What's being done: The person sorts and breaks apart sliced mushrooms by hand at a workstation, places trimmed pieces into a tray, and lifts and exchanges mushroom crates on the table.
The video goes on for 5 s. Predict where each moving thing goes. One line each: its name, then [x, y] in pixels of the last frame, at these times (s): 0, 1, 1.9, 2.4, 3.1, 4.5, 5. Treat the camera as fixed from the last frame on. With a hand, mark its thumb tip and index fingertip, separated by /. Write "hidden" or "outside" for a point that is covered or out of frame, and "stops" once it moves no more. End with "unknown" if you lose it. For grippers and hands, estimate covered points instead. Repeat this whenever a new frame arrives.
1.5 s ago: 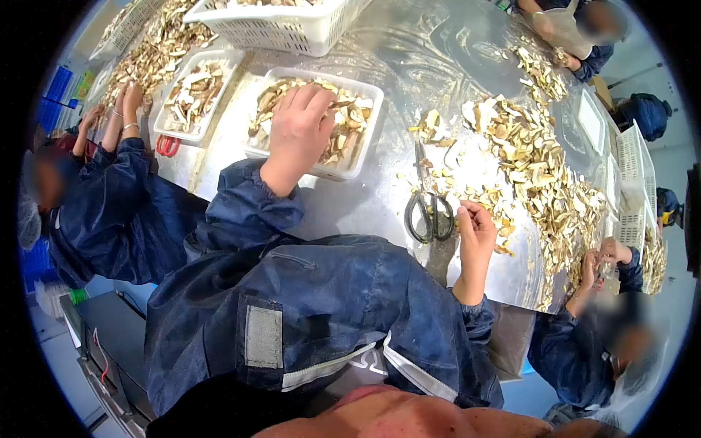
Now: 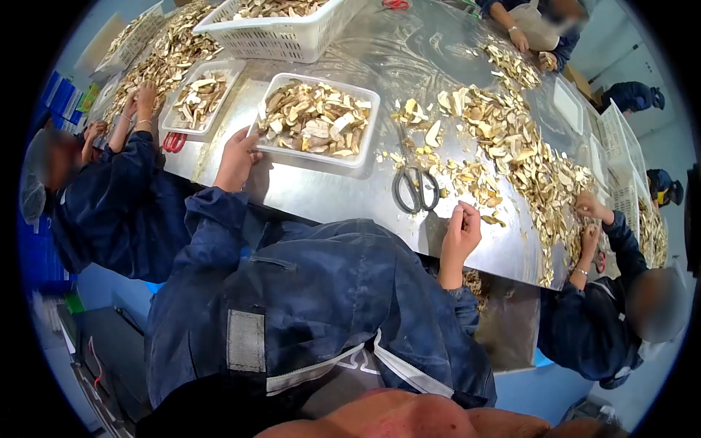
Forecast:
white plastic tray: [315, 119] [349, 154] [347, 151] [354, 34] outside outside [292, 130]
left hand: [255, 133]/[259, 125] [286, 152]/[291, 145] [284, 149]/[291, 144] [264, 50]/[274, 48] outside [316, 4]/[322, 13] [245, 169]/[253, 163]
right hand: [457, 207]/[456, 203] [367, 156]/[367, 153] [371, 148]/[375, 138] [452, 204]/[451, 202] [429, 200]/[430, 197] [430, 195]/[429, 195] [365, 59]/[366, 57]

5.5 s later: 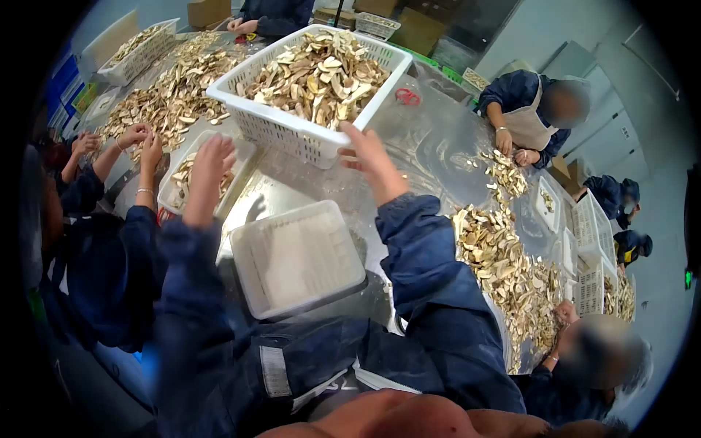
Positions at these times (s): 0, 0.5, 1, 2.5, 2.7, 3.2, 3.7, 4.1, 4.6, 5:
white plastic tray: [297, 258] [297, 258] [297, 258] [297, 258] [301, 244] [298, 230] stops
white slotted crate of mushrooms: [312, 90] [325, 86] [319, 90] [351, 166] stops
handful of mushroom slices: hidden hidden hidden hidden hidden hidden [392, 285] [406, 275] [400, 269] [405, 274]
left hand: [215, 137]/[223, 134] [264, 87]/[246, 79] [255, 91]/[234, 84] [320, 203]/[326, 187] [352, 295]/[368, 269] [398, 279]/[403, 267] [401, 260]/[407, 260] [408, 268]/[412, 273] [403, 264]/[406, 266] [402, 261]/[412, 266]
right hand: [346, 125]/[346, 128] [375, 121]/[372, 113] [376, 119]/[371, 113] [476, 250]/[473, 243] [461, 281]/[458, 276] [430, 252]/[433, 247] [425, 282]/[425, 283] [411, 279]/[409, 284] [419, 269]/[422, 266] [435, 266]/[430, 267]

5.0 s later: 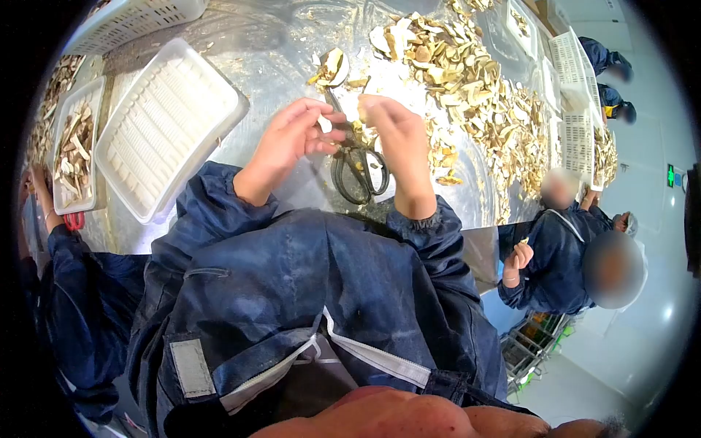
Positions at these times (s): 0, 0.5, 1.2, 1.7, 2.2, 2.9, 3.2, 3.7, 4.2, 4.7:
handful of mushroom slices: [324, 124] [316, 125] [318, 113] [320, 106] [300, 122] [297, 121] [304, 115] [306, 117] [299, 112] [298, 124]
broad mushroom slice: [335, 67] [335, 67] [335, 67] [335, 67] [335, 67] [335, 67] [335, 67] [335, 67] [356, 74] [336, 88]
left hand: [312, 106]/[332, 107] [318, 114]/[333, 108] [280, 86]/[334, 88] [291, 92]/[330, 88] [297, 100]/[315, 106] [311, 105]/[318, 108] [322, 114]/[324, 114] [324, 119]/[321, 122] [319, 115]/[317, 119] [292, 93]/[315, 98]
right hand: [367, 102]/[361, 103] [373, 106]/[383, 111] [341, 113]/[350, 107] [316, 132]/[327, 134] [365, 88]/[368, 76] [356, 114]/[361, 104] [333, 120]/[333, 109] [360, 99]/[361, 85] [352, 86]/[364, 73] [341, 94]/[342, 86]

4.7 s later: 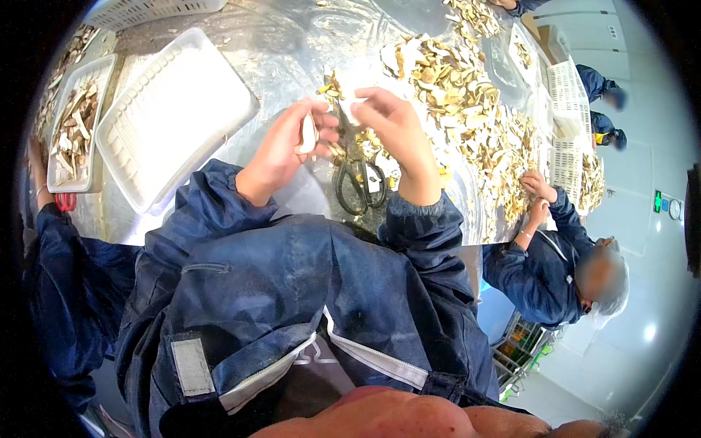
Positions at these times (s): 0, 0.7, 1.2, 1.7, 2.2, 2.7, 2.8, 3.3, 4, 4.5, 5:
handful of mushroom slices: [308, 131] [301, 125] [309, 130] [315, 139] [313, 138] [310, 133] [312, 134] [312, 133] [315, 135] [328, 144] [305, 127]
broad mushroom slice: [348, 101] [330, 105] [335, 117] [342, 124] hidden hidden hidden hidden hidden hidden hidden
yellowish mushroom slice: hidden hidden hidden hidden [401, 59] [349, 118] [341, 122] [340, 128] [339, 133] [337, 140] hidden
left hand: [306, 100]/[327, 108] [321, 108]/[328, 110] [333, 123]/[338, 125] [340, 132]/[345, 135] [324, 115]/[331, 122] [330, 118]/[341, 113] [333, 123]/[341, 118] [337, 126]/[338, 122] [338, 131]/[338, 126] [345, 143]/[340, 136] [321, 114]/[328, 116]
right hand: [354, 108]/[355, 99] [326, 125]/[339, 114] [343, 120]/[340, 121] [348, 119]/[342, 114] [404, 72]/[411, 76] [358, 129]/[355, 131] [349, 134]/[345, 135] [346, 136]/[341, 131] [350, 133]/[344, 132] [349, 126]/[345, 128] [375, 62]/[389, 66]

